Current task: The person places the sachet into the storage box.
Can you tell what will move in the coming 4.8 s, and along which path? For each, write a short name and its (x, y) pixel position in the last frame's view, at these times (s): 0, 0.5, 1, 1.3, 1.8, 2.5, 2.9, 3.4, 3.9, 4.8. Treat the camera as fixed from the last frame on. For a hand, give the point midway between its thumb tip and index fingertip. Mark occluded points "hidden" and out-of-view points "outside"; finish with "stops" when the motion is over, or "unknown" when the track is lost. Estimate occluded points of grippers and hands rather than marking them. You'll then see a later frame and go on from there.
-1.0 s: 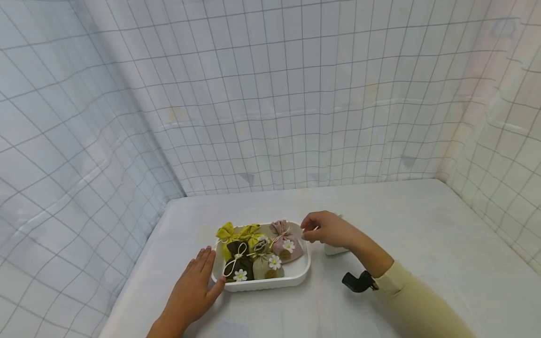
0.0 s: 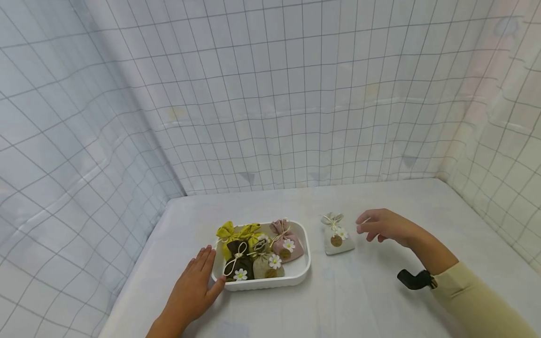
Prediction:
right hand: (347, 227) (342, 226) (337, 229) (335, 229) (331, 231) (330, 232) (329, 232) (330, 231) (330, 230) (331, 224)

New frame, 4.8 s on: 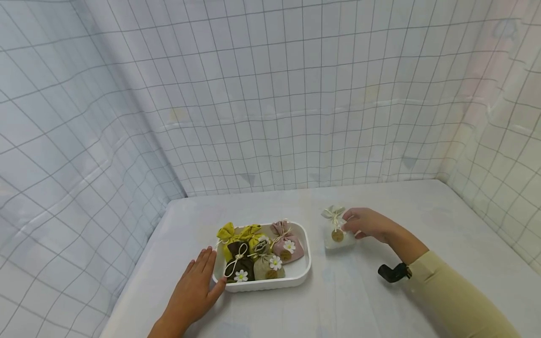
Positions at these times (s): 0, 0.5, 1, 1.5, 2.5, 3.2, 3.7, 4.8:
white drawstring sachet: (337, 230) (331, 226) (322, 226) (307, 232) (290, 244) (285, 250) (285, 254) (290, 260)
right hand: (331, 225) (326, 221) (317, 221) (304, 225) (288, 235) (283, 241) stops

